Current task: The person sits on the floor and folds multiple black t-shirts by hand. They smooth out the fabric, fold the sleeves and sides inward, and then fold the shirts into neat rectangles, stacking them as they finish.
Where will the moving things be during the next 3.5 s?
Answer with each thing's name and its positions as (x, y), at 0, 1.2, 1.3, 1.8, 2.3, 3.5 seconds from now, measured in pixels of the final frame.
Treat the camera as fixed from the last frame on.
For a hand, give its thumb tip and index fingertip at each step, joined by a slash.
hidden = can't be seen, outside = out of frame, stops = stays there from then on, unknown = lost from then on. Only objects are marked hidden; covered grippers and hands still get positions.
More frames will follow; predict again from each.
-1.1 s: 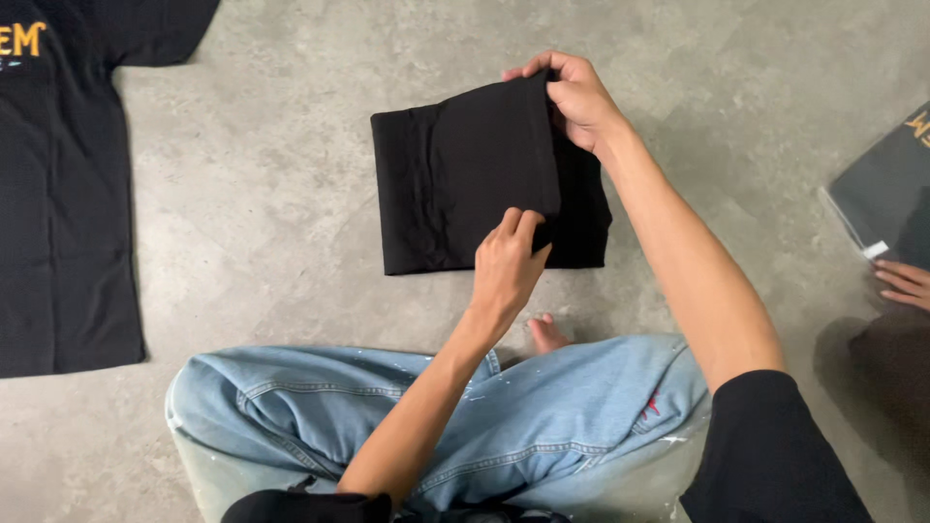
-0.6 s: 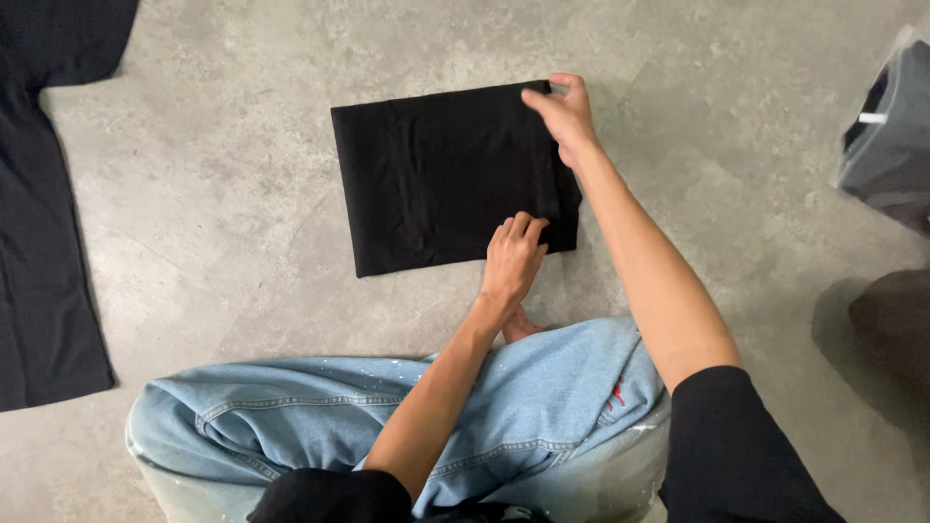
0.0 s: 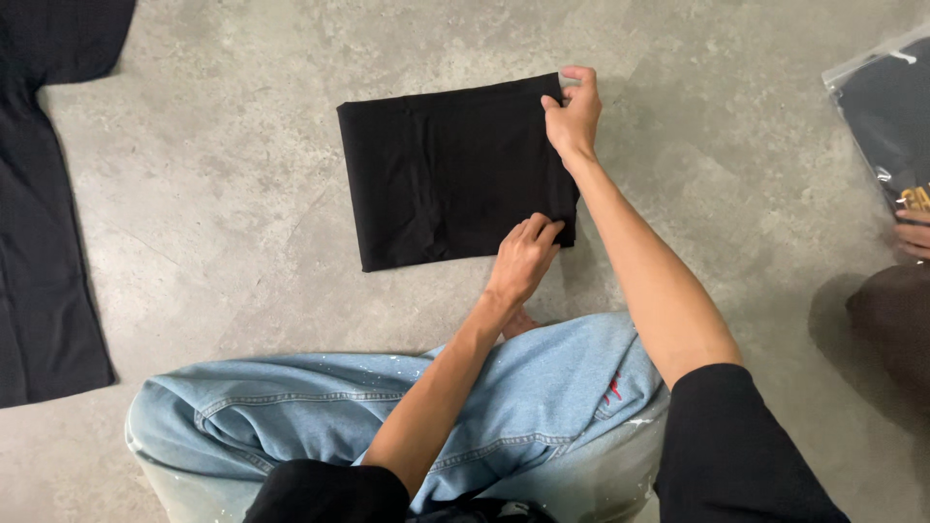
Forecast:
folded black t-shirt with yellow logo: (456, 173) (395, 86) (369, 64) (404, 165) (427, 177) (678, 155)
left hand: (552, 242)/(560, 223) (286, 64)/(250, 54) (250, 89)/(223, 92) (442, 289)/(439, 294) (436, 205)/(418, 157) (645, 167)/(626, 173)
right hand: (547, 97)/(566, 74) (512, 20)/(516, 15) (520, 9)/(520, 5) (517, 147)/(540, 119) (441, 197)/(461, 156) (755, 137)/(766, 133)

